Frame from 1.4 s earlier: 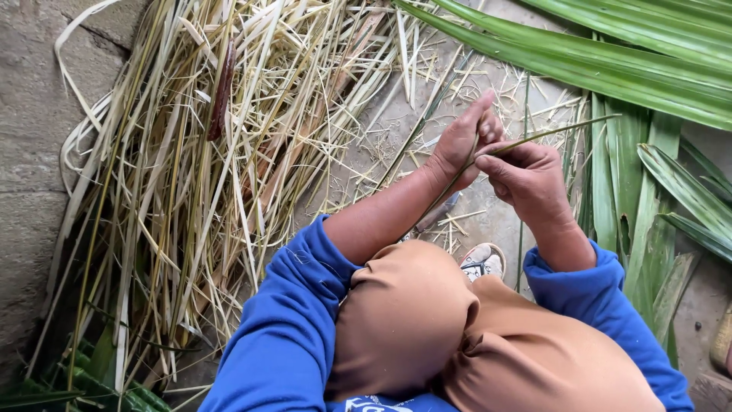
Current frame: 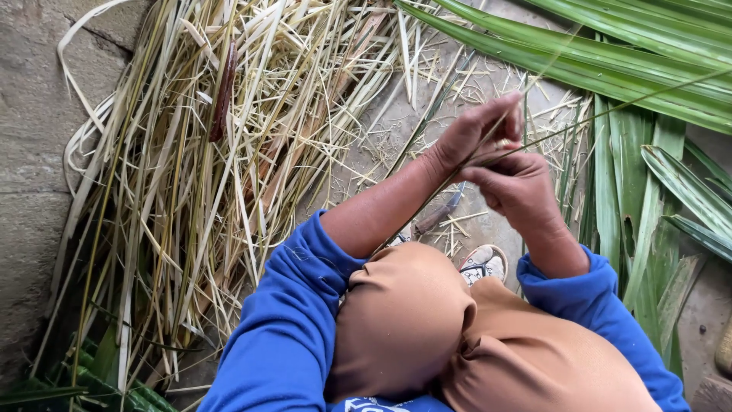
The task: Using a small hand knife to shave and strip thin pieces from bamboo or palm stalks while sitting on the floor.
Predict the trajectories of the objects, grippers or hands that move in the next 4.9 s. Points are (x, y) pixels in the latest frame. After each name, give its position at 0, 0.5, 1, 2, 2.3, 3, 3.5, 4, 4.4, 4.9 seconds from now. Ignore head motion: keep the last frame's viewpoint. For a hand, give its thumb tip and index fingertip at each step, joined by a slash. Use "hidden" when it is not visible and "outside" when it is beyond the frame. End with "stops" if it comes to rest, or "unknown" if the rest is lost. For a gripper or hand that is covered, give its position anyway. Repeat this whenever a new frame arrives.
thin green bamboo strip: (498, 156) (496, 153) (510, 133) (497, 148) (512, 132) (505, 149) (499, 141) (509, 131) (496, 148) (512, 119)
thin pale bamboo strip: (499, 122) (476, 116) (514, 79) (468, 104) (515, 99) (496, 111) (468, 95) (498, 87) (462, 86) (496, 76)
left hand: (512, 90)/(508, 128) (483, 79)/(482, 105) (510, 84)/(498, 118) (471, 63)/(472, 95) (512, 83)/(507, 117) (505, 94)/(499, 124) (471, 72)/(468, 102) (494, 81)/(487, 121) (465, 62)/(467, 96) (494, 74)/(491, 107)
right hand: (470, 171)/(473, 165) (463, 172)/(468, 164) (494, 147)/(497, 141) (461, 173)/(464, 164) (485, 150)/(491, 143) (466, 173)/(467, 167) (466, 170)/(466, 161) (470, 155)/(475, 147) (445, 182)/(451, 170) (481, 142)/(485, 134)

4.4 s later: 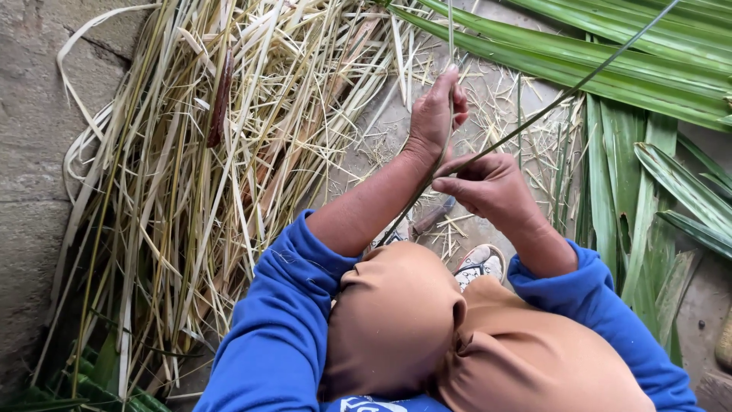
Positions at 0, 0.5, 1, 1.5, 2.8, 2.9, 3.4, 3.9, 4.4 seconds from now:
thin green bamboo strip: (486, 151) (500, 123) (484, 142) (488, 135) (498, 116) (496, 115) (477, 140) (483, 127) (490, 128)
thin pale bamboo strip: (451, 92) (483, 82) (468, 104) (467, 94) (485, 87) (481, 85) (459, 92) (458, 87) (484, 90)
left hand: (453, 69)/(457, 101) (481, 80)/(479, 111) (475, 85)/(477, 102) (468, 70)/(468, 100) (477, 76)/(474, 108) (474, 76)/(475, 103) (455, 66)/(462, 102) (455, 70)/(459, 100) (464, 91)/(473, 126)
right hand: (437, 186)/(442, 175) (470, 146)/(475, 138) (453, 173)/(452, 169) (458, 167)/(458, 161) (477, 140)/(477, 142) (475, 142)/(477, 138) (447, 175)/(445, 171) (448, 161)/(455, 154) (457, 154)/(465, 145)

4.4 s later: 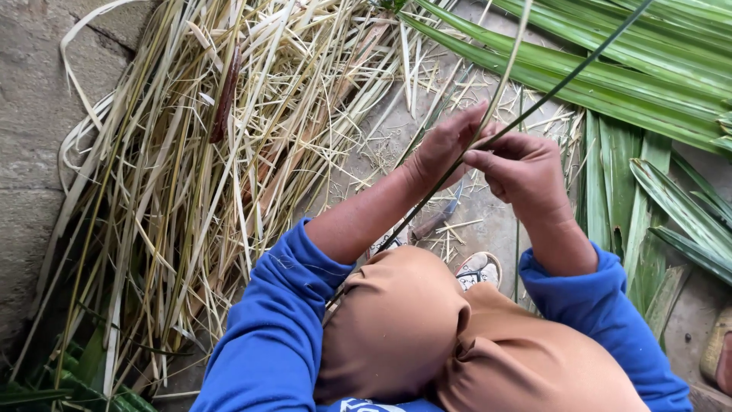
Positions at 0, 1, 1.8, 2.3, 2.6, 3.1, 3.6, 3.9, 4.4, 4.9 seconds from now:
thin green bamboo strip: (503, 132) (503, 131) (494, 138) (496, 127) (490, 135) (502, 121) (510, 132) (516, 123) (505, 143) (518, 125)
thin pale bamboo strip: (499, 94) (494, 93) (482, 94) (464, 81) (474, 87) (478, 77) (505, 83) (488, 81) (487, 82) (484, 88)
left hand: (479, 94)/(485, 130) (477, 93)/(484, 131) (469, 79)/(482, 109) (453, 73)/(463, 100) (467, 59)/(480, 91) (469, 77)/(473, 111) (496, 93)/(493, 125) (479, 89)/(480, 122) (485, 85)/(486, 117) (475, 99)/(478, 137)
right hand: (470, 155)/(477, 146) (467, 157)/(473, 149) (449, 169)/(454, 161) (456, 161)/(459, 155) (446, 167)/(452, 159) (471, 147)/(475, 140) (467, 158)/(470, 147) (476, 147)/(479, 137) (451, 171)/(455, 162) (469, 151)/(472, 141)

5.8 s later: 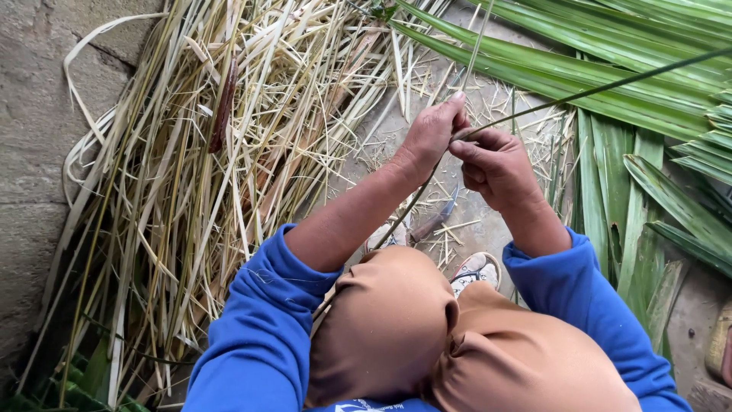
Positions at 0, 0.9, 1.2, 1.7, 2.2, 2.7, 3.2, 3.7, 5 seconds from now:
thin green bamboo strip: (503, 120) (501, 114) (489, 130) (511, 125) (505, 137) (524, 126) (518, 135) (447, 188) (561, 192)
thin pale bamboo strip: (464, 87) (470, 88) (446, 85) (468, 92) (437, 102) (434, 127) (412, 126) (389, 131) (59, 296)
left hand: (460, 95)/(463, 126) (464, 93)/(472, 126) (445, 84)/(458, 109) (460, 99)/(471, 133) (430, 107)/(441, 125) (423, 147)/(436, 160) (403, 146)/(422, 166) (382, 154)/(394, 167) (68, 331)/(74, 319)
right hand: (457, 145)/(458, 138) (460, 143)/(461, 137) (434, 169)/(438, 161) (449, 155)/(454, 144) (421, 197)/(424, 187) (435, 174)/(436, 168) (422, 197)/(418, 196) (454, 184)/(448, 199) (516, 235)/(517, 250)

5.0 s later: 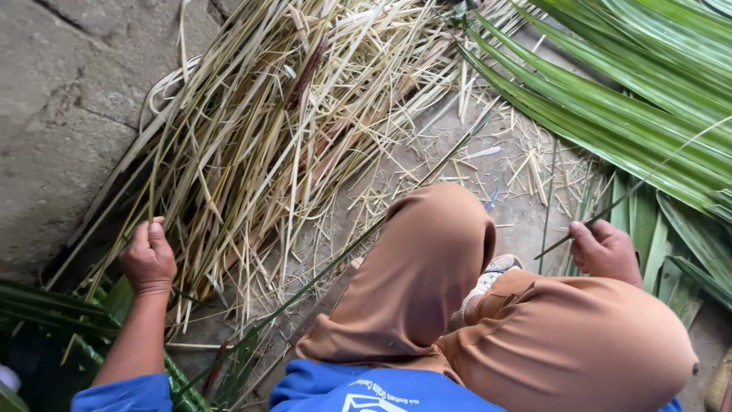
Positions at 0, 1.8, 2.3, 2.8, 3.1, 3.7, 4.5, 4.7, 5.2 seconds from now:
small hand knife: (502, 206) (502, 206) (502, 206) (502, 206) (502, 206) (502, 206) (522, 170) (517, 186) (505, 195)
long unsplit bamboo strip: (440, 164) (440, 164) (440, 164) (440, 164) (440, 164) (440, 164) (456, 153) (442, 170) (418, 155)
left hand: (154, 226)/(158, 219) (367, 218)/(363, 220) (388, 208)/(379, 207) (353, 218)/(353, 218) (334, 226)/(336, 223) (390, 192)/(391, 192) (432, 179)/(426, 176) (421, 192)/(416, 191) (399, 175)/(404, 171)
right hand: (578, 226)/(575, 240) outside unknown

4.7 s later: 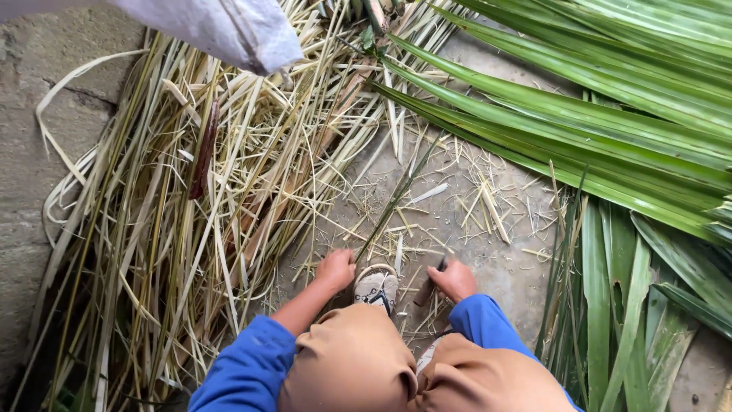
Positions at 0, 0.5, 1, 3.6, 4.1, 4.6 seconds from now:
small hand knife: (433, 278) (427, 287) (461, 291) (473, 156) (407, 171) (346, 224)
long unsplit bamboo strip: (372, 235) (301, 279) (188, 354) (382, 322) (360, 196) (280, 351)
left hand: (353, 265)/(349, 264) (298, 295)/(306, 284) (232, 333)/(225, 307) unknown
right hand: (428, 272)/(440, 282) (427, 299)/(419, 301) (444, 306)/(444, 306) (437, 176)/(422, 155) (373, 169)/(355, 163) (297, 253)/(307, 255)

